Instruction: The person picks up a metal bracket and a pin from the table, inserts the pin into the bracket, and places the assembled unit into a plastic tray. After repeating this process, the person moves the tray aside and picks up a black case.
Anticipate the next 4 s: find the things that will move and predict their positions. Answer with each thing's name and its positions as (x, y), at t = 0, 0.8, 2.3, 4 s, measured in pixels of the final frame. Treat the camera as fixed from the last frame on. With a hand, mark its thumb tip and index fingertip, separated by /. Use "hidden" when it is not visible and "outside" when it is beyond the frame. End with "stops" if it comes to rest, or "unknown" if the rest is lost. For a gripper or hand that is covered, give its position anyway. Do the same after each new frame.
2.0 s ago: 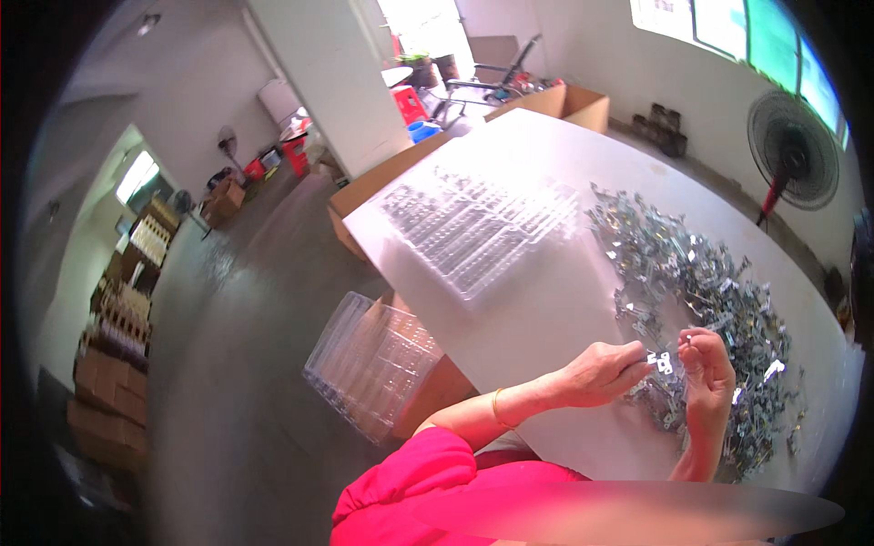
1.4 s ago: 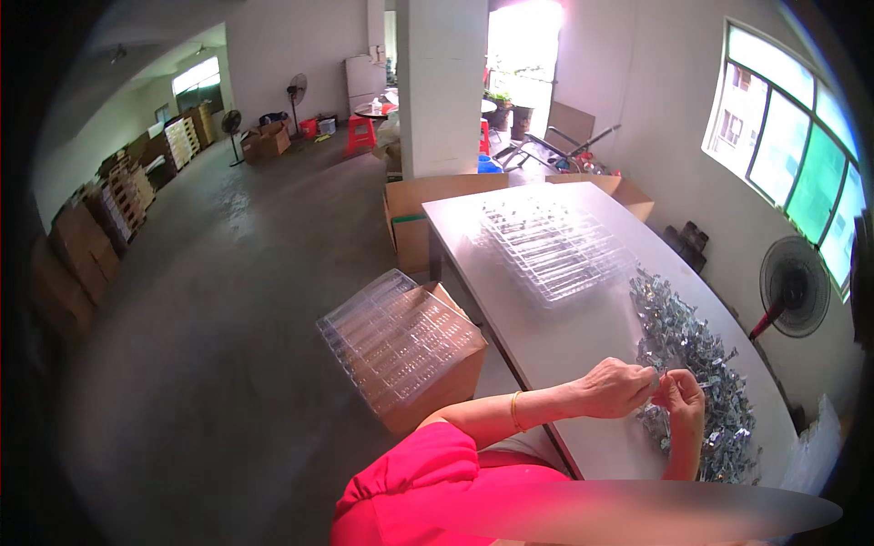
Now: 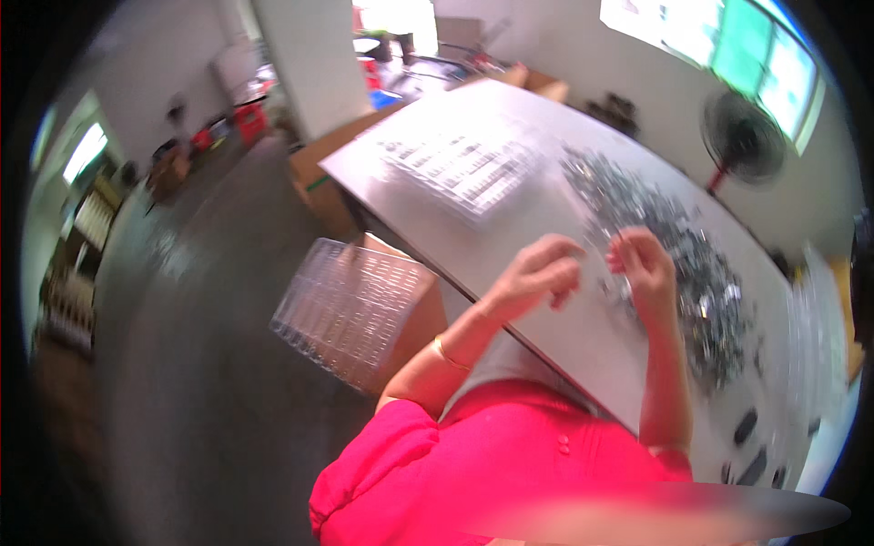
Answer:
thin metal pin: hidden (592, 258) (537, 323) (539, 321)
slotted metal bracket: (587, 255) (585, 255) (416, 153) (416, 134)
left hand: (572, 265)/(582, 255) (575, 281)/(577, 255) (422, 154)/(413, 157) (423, 143)/(422, 140)
right hand: (621, 241)/(615, 244) (600, 270)/(601, 264) (548, 330)/(547, 323) (549, 327)/(548, 322)

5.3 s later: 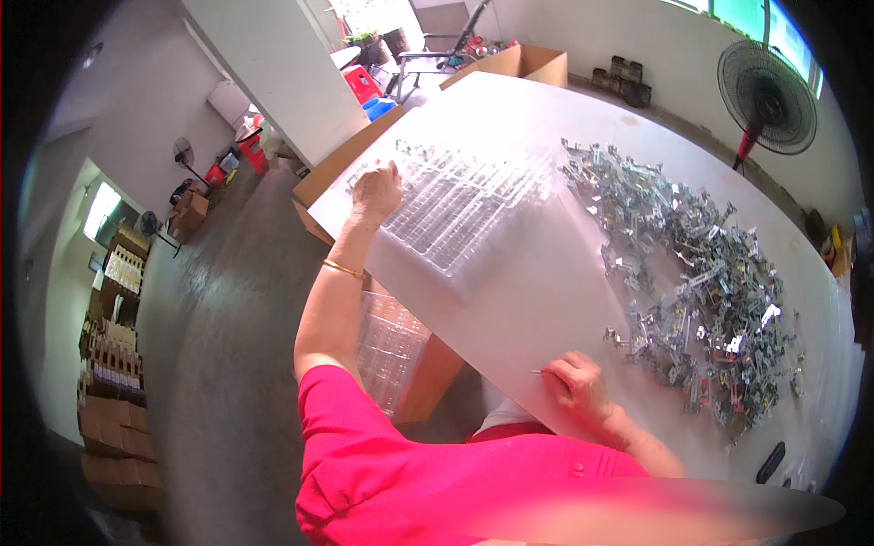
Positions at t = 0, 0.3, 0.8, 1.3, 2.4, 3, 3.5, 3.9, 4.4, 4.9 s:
thin metal pin: (538, 371) (542, 371) (530, 369) (533, 367) (552, 346) (561, 376) (569, 405) stops
slotted metal bracket: hidden hidden hidden hidden hidden hidden (618, 341) (620, 338) (655, 341) (666, 336)
left hand: (394, 175)/(391, 175) (405, 147)/(406, 126) (389, 370)/(395, 290) (274, 505)/(229, 466) outside (505, 318)/(496, 315) (603, 346)/(607, 327) (603, 340)/(616, 325) (644, 347)/(654, 333) (649, 338)/(655, 335)
right hand: (552, 378)/(550, 374) (551, 378)/(552, 373) (540, 377)/(539, 373) (544, 375)/(544, 371) (557, 352)/(555, 348) (588, 381)/(585, 380) (580, 413)/(579, 406) (576, 413)/(576, 407) stops

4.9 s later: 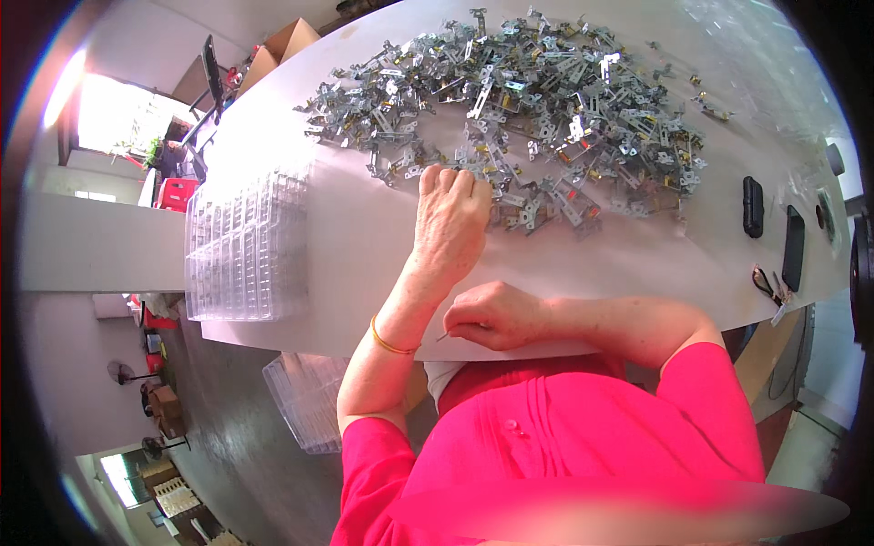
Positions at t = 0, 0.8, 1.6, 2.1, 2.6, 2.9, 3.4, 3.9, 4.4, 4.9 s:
thin metal pin: (444, 336) (444, 333) (390, 186) (390, 204) (392, 196) (393, 190) (400, 196) (403, 205) (397, 213) (412, 206)
slotted metal bracket: (489, 190) (420, 180) (379, 190) (392, 210) (427, 222) (369, 216) (380, 217) (382, 226) (410, 236) (439, 229)
left hand: (474, 205)/(478, 198) (404, 178)/(409, 155) (370, 201)/(402, 198) (388, 212)/(402, 207) (426, 230)/(430, 223) (353, 214)/(387, 208) (368, 215)/(395, 211) (375, 227)/(395, 223) (397, 228)/(404, 224) (427, 235)/(428, 236)
right hand: (458, 334)/(456, 332) (459, 330)/(455, 327) (414, 190)/(410, 183) (412, 206)/(412, 196) (410, 198)/(407, 192) (418, 193)/(423, 189) (421, 199)/(431, 193) (424, 205)/(428, 195) (422, 206)/(414, 217) (414, 193)/(419, 202)

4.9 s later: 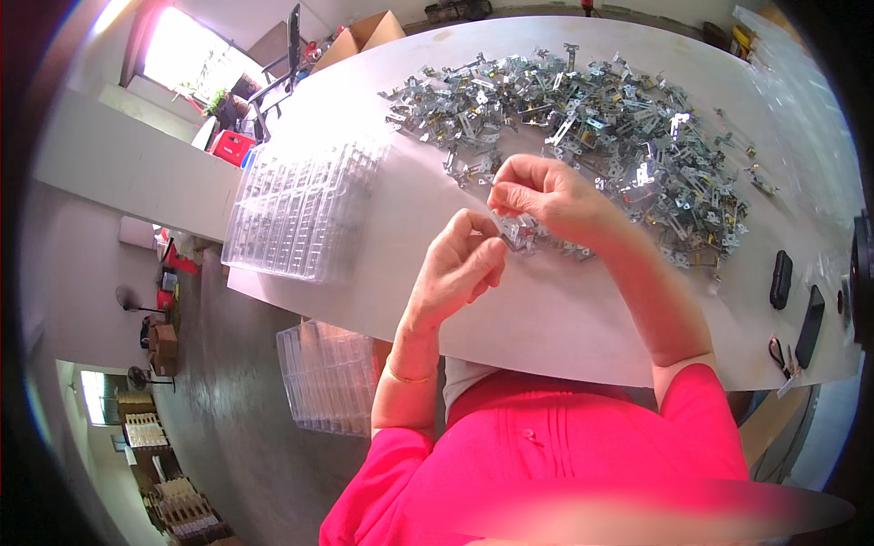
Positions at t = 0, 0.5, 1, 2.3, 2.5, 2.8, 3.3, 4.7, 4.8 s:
thin metal pin: (489, 207) (485, 199) (513, 141) (542, 130) (547, 122) (551, 115) (546, 129) (567, 104) (571, 100)
slotted metal bracket: (511, 233) (470, 218) (486, 133) (537, 137) (545, 144) (509, 122) (525, 136) (556, 133) (552, 118)
left hand: (498, 237)/(496, 239) (445, 189)/(481, 202) (475, 140)/(495, 119) (545, 145)/(526, 155) (550, 154)/(531, 161) (494, 116)/(509, 141) (519, 132)/(523, 153) (539, 157)/(545, 152) (534, 149)/(536, 145)
right hand: (494, 196)/(495, 206) (501, 212)/(502, 209) (539, 130)/(529, 140) (552, 142)/(552, 127) (558, 122)/(563, 109) (563, 132)/(567, 129) (559, 139)/(564, 135) (581, 110)/(578, 109) (582, 113)/(584, 108)

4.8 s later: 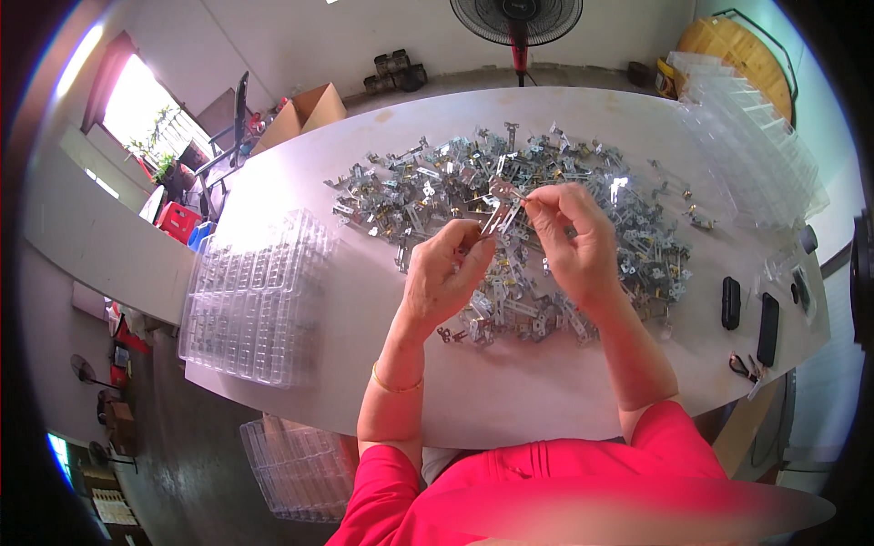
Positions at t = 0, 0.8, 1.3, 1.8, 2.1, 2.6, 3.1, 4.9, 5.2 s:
thin metal pin: (520, 197) (502, 227) (550, 192) (556, 179) (488, 319) (399, 469) (406, 488) hidden hidden
slotted metal bracket: (501, 214) (489, 229) (532, 231) (522, 227) (443, 210) (245, 225) (221, 261) hidden hidden
slotted metal bracket: hidden hidden hidden hidden hidden hidden hidden (470, 327) (468, 307)
left hand: (485, 245)/(485, 240) (488, 236)/(482, 224) (525, 258)/(519, 252) (522, 247)/(507, 231) (448, 210)/(434, 204) (242, 248)/(242, 249) (226, 267)/(223, 273) (475, 342)/(459, 329) (467, 320)/(457, 323)
right hand: (531, 208)/(533, 203) (515, 232)/(518, 229) (556, 204)/(546, 197) (563, 195)/(553, 187) (523, 259)/(514, 254) (418, 467)/(411, 459) (421, 485)/(413, 481) (449, 484)/(447, 474) (449, 483)/(449, 472)

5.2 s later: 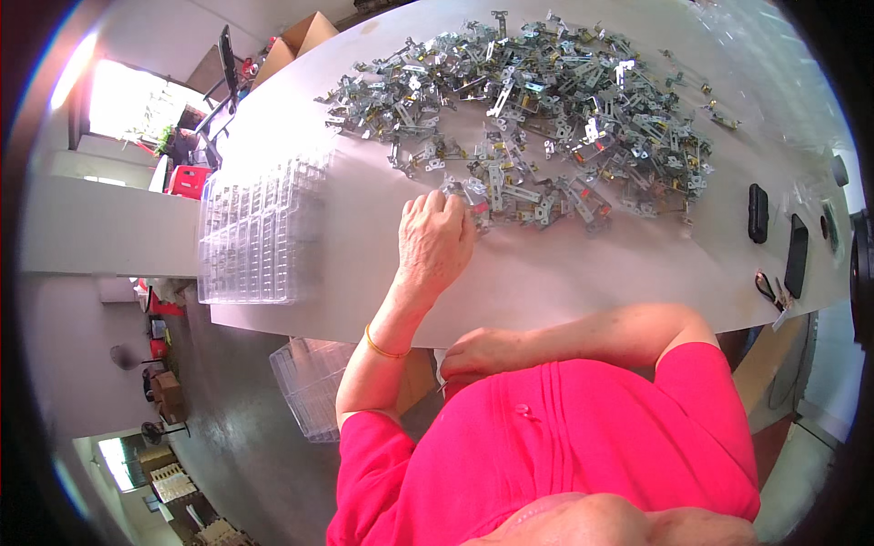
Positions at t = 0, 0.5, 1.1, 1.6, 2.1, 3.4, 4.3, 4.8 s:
thin metal pin: hidden hidden hidden hidden (420, 297) (406, 100) (413, 83) (405, 104)
slotted metal bracket: (464, 198) (414, 189) (423, 176) (387, 214) (384, 218) (397, 111) (382, 115) (386, 113)
left hand: (464, 212)/(453, 216) (398, 187)/(401, 205) (395, 194)/(400, 204) (362, 234)/(368, 248) (368, 221)/(361, 228) (382, 112)/(392, 121) (361, 117)/(378, 124) (366, 116)/(384, 122)
right hand: (457, 390)/(458, 378) (457, 387)/(461, 376) (460, 387)/(464, 376) (463, 391)/(462, 382) (437, 295)/(434, 290) (419, 107)/(421, 102) (434, 85)/(434, 80) (419, 113)/(425, 111)

